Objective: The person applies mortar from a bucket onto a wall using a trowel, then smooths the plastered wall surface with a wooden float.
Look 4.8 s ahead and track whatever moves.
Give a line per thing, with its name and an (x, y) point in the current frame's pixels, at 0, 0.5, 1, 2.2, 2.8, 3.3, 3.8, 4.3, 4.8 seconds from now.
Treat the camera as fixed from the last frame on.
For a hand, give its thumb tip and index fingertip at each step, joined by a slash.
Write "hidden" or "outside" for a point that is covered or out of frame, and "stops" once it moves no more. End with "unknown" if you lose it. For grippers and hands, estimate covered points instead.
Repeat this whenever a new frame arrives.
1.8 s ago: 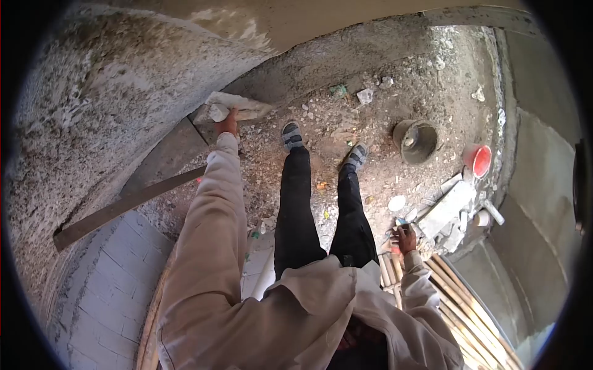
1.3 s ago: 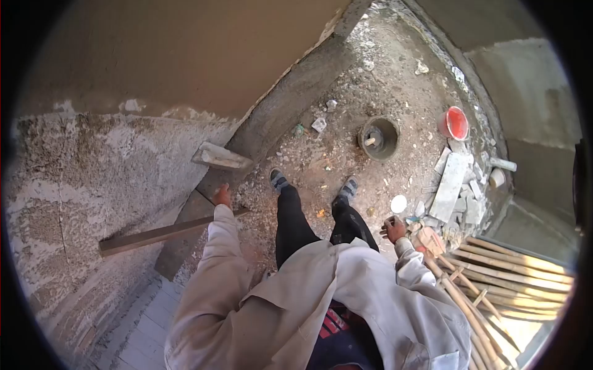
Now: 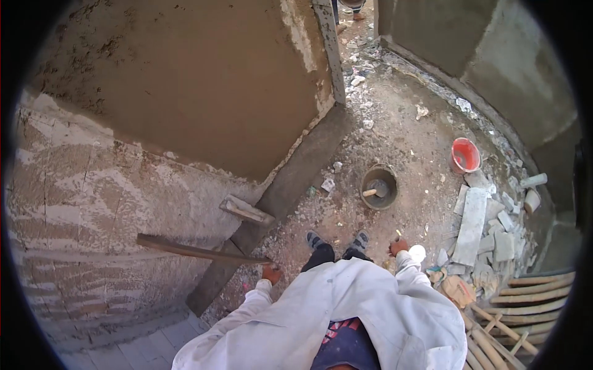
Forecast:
mortar bucket: (379, 187) (379, 187) (379, 187) (315, 194) (302, 220) (304, 209) (299, 221) (300, 216) (297, 228)
wooden-handled trowel: (374, 191) (374, 191) (374, 191) (356, 168) (304, 169) (303, 169) (302, 174) (306, 170) (302, 191)
left hand: (283, 271)/(277, 270) (275, 253)/(272, 251) (281, 210)/(280, 211) (310, 199)/(305, 199) (295, 220)/(293, 224) (295, 215)/(291, 216) (295, 221)/(293, 222) (292, 221)/(290, 223) (295, 230)/(293, 232)
right hand: (391, 242)/(392, 241) (384, 244)/(385, 244) (374, 221)/(376, 224) (359, 171)/(361, 168) (300, 173)/(300, 168) (300, 174)/(304, 171) (298, 180)/(298, 175) (302, 176)/(306, 172) (296, 194)/(296, 188)

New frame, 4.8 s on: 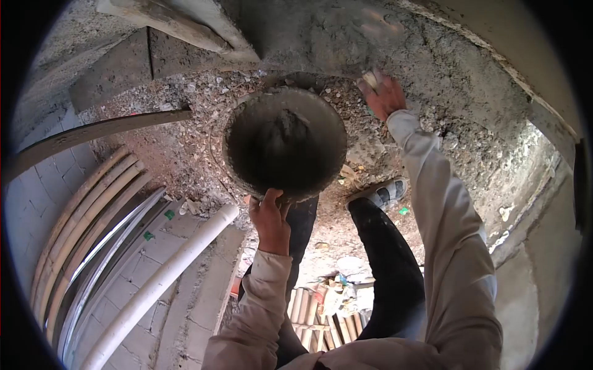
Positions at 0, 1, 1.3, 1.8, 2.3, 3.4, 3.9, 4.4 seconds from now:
mortar bucket: (285, 144) (490, 322) (491, 302) (491, 278) (495, 276) (497, 273) (508, 345) hidden
wooden-handled trowel: (367, 77) (453, 276) (469, 258) (469, 258) (469, 258) (467, 250) (487, 328) outside
small plastic water cup: (460, 267) (460, 267) (460, 267) (457, 258) (471, 280) (459, 267) (459, 267) hidden
left hand: (279, 193)/(269, 189) (476, 301)/(478, 299) (480, 276)/(482, 274) (477, 257)/(480, 254) (479, 258)/(482, 253) (482, 257)/(486, 250) (500, 325)/(505, 318) unknown
right hand: (361, 86)/(373, 70) (465, 298)/(463, 290) (456, 286)/(458, 283) (457, 258)/(455, 256) (471, 287)/(473, 284) (465, 253)/(461, 252) (480, 334)/(483, 326) outside

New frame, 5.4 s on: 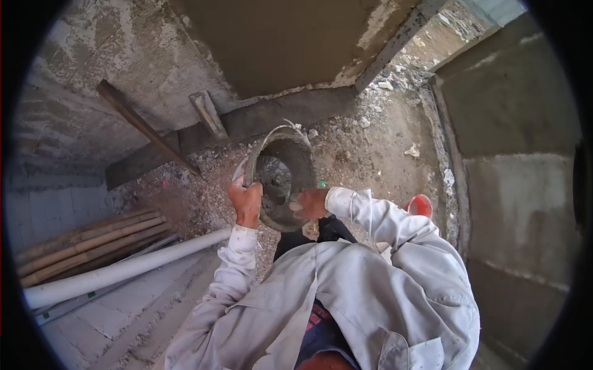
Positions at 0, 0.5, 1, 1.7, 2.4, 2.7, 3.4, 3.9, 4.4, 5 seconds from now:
mortar bucket: (281, 178) (284, 183) (286, 185) (251, 188) (251, 191) (261, 185) (307, 147) (314, 134) (301, 140) (288, 153)
wooden-handled trowel: (289, 197) (290, 185) (280, 168) (273, 166) (263, 190) (267, 203) (321, 159) (328, 158) (375, 98) (401, 67)
left hand: (258, 185)/(253, 165) (256, 189)/(256, 173) (262, 188)/(259, 168) (231, 196)/(223, 176) (231, 199)/(223, 177) (236, 196)/(232, 178) (286, 148)/(283, 127) (293, 139)/(285, 120) (276, 148)/(272, 131) (265, 164)/(259, 151)
right hand: (294, 210)/(302, 202) (294, 201)/(298, 199) (290, 180)/(288, 170) (288, 176)/(281, 161) (270, 206)/(278, 199) (271, 214)/(275, 214) (320, 175)/(322, 176) (333, 177)/(331, 173) (375, 121)/(367, 109) (387, 54)/(395, 54)

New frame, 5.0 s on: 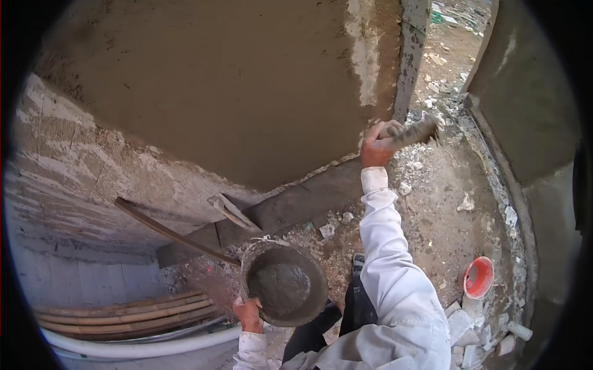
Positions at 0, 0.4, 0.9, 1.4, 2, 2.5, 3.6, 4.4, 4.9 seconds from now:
mortar bucket: (284, 283) (290, 284) (298, 290) (288, 282) (285, 284) (268, 308) (243, 289) (223, 313) (227, 315)
wooden-handled trowel: (408, 136) (326, 283) (319, 312) (455, 201) (350, 253) (299, 335) (353, 33) (250, 331) hidden
left hand: (255, 300)/(250, 285) (261, 302)/(256, 284) (268, 304)/(261, 283) (260, 302)/(252, 283) (256, 305)/(248, 290) (240, 321)/(232, 296) (216, 310)/(207, 293) (202, 320)/(192, 297) (206, 331)/(194, 316)
right hand: (380, 123)/(390, 118) (333, 296)/(333, 289) (337, 333)/(326, 328) (399, 205)/(417, 192) (354, 282)/(355, 273) (313, 353)/(306, 350) (354, 70)/(364, 56) (274, 350)/(263, 345) unknown

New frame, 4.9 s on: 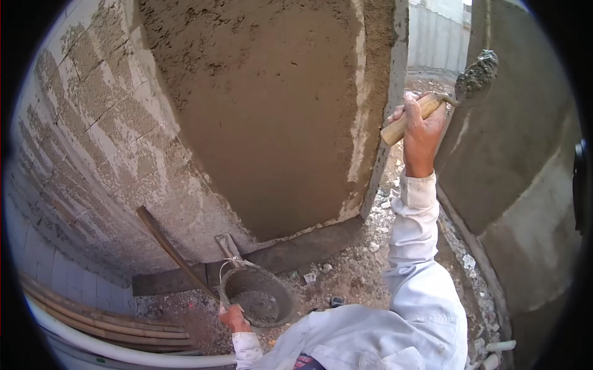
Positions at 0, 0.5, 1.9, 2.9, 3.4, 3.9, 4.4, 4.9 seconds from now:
mortar bucket: (257, 296) (258, 302) (216, 300) (206, 272) (201, 268) (192, 276) (194, 272) (189, 252)
wooden-handled trowel: (445, 98) (300, 187) (442, 83) (217, 280) (271, 141) (181, 161) (205, 283) (188, 263)
left hand: (237, 309)/(224, 300) (239, 319)/(227, 313) (196, 311)/(188, 301) (185, 271)/(185, 257) (178, 272)/(177, 262) (172, 284)/(171, 280) (175, 277)/(171, 269) (166, 250)/(169, 246)
right hand: (410, 99)/(417, 96) (310, 213)/(309, 197) (407, 74)/(421, 75) (223, 288)/(219, 288) (239, 143)/(257, 134) (190, 181)/(192, 165) (202, 287)/(205, 291) (195, 271)/(191, 271)

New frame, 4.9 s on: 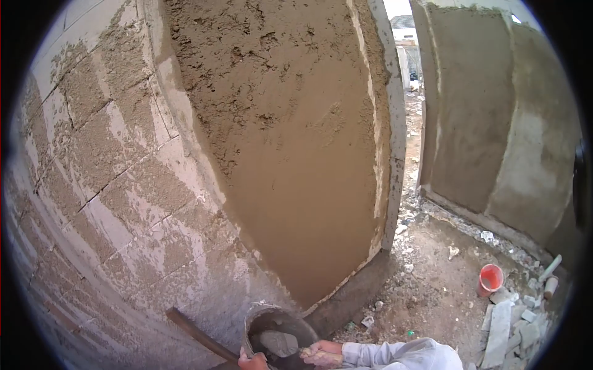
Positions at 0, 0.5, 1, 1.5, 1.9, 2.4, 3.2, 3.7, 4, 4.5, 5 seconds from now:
mortar bucket: (281, 340) (298, 339) (308, 352) outside outside outside outside (374, 369) (369, 367) outside (366, 352)
wooden-handled trowel: (297, 351) (406, 120) (356, 66) (345, 353) outside (465, 91) (366, 328) (400, 358) (451, 200) (459, 55) (370, 313)
left hand: (249, 351)/(249, 345) (265, 355)/(268, 351) outside outside outside outside outside outside outside outside outside
right hand: (312, 354)/(305, 357) (392, 137)/(393, 129) (349, 84)/(355, 80) (357, 362)/(358, 360) (399, 369)/outside (452, 97)/(452, 94) (393, 324)/(388, 323) (415, 350)/(410, 359) (465, 223)/(453, 218) (435, 50)/(442, 52) (393, 316)/(390, 314)

